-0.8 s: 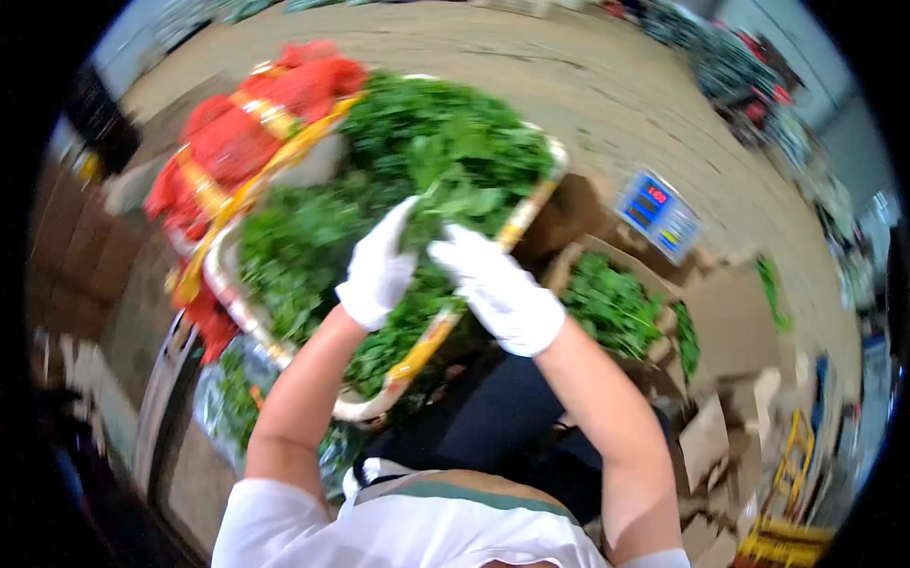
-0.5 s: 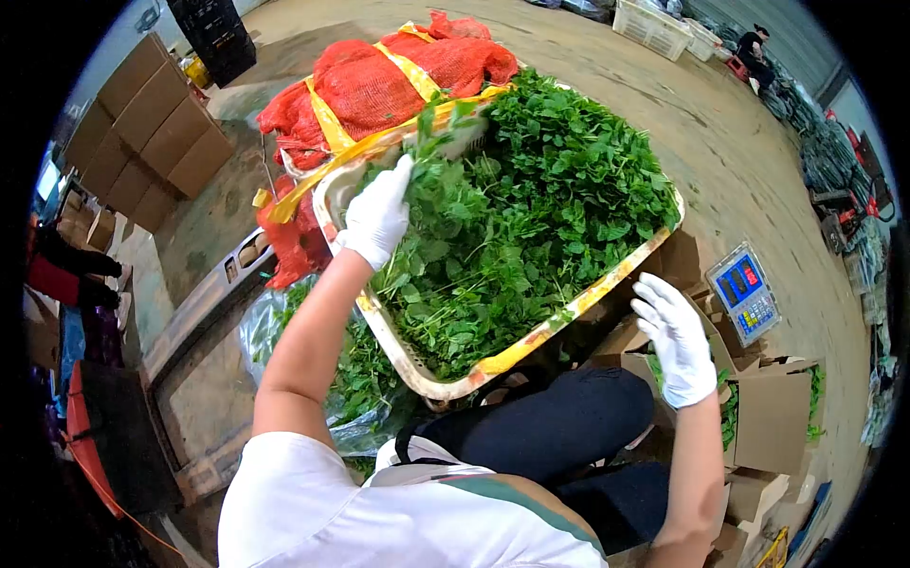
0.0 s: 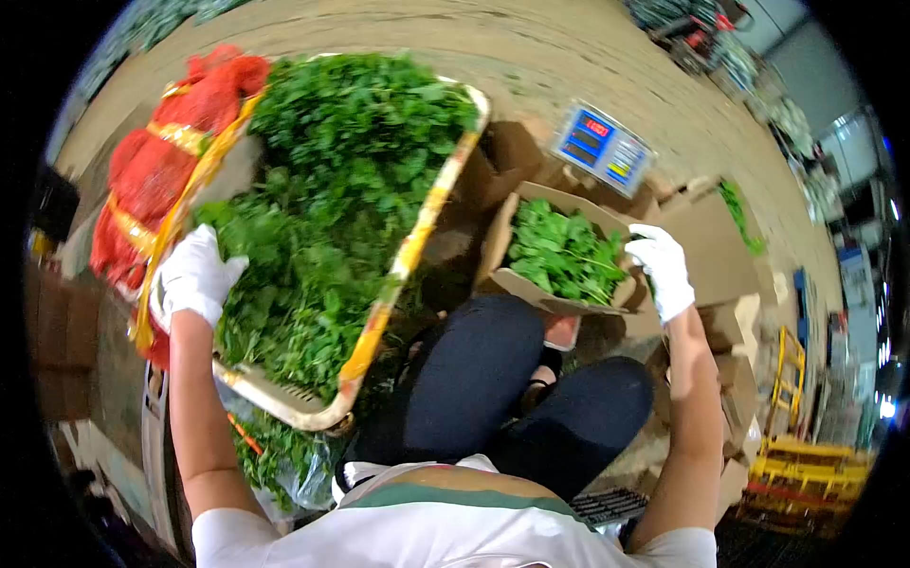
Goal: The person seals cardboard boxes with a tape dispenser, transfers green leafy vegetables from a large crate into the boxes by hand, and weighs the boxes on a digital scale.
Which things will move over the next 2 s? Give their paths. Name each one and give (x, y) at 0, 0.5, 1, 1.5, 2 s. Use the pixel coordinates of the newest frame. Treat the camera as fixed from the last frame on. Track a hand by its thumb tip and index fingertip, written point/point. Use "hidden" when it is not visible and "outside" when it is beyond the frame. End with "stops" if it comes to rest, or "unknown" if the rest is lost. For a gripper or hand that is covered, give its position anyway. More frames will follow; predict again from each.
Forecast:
open cardboard box of leafy greens: (564, 254) (564, 254) (564, 254) (584, 256) (611, 297)
left hand: (245, 265)/(218, 242) (561, 253)/(575, 235) (533, 260)/(560, 236) (562, 217)/(542, 197) (547, 262)/(540, 255)
right hand: (628, 248)/(628, 232) (581, 284)/(599, 238) (565, 285)/(578, 247) (632, 261)/(639, 269) (649, 360)/(649, 360)

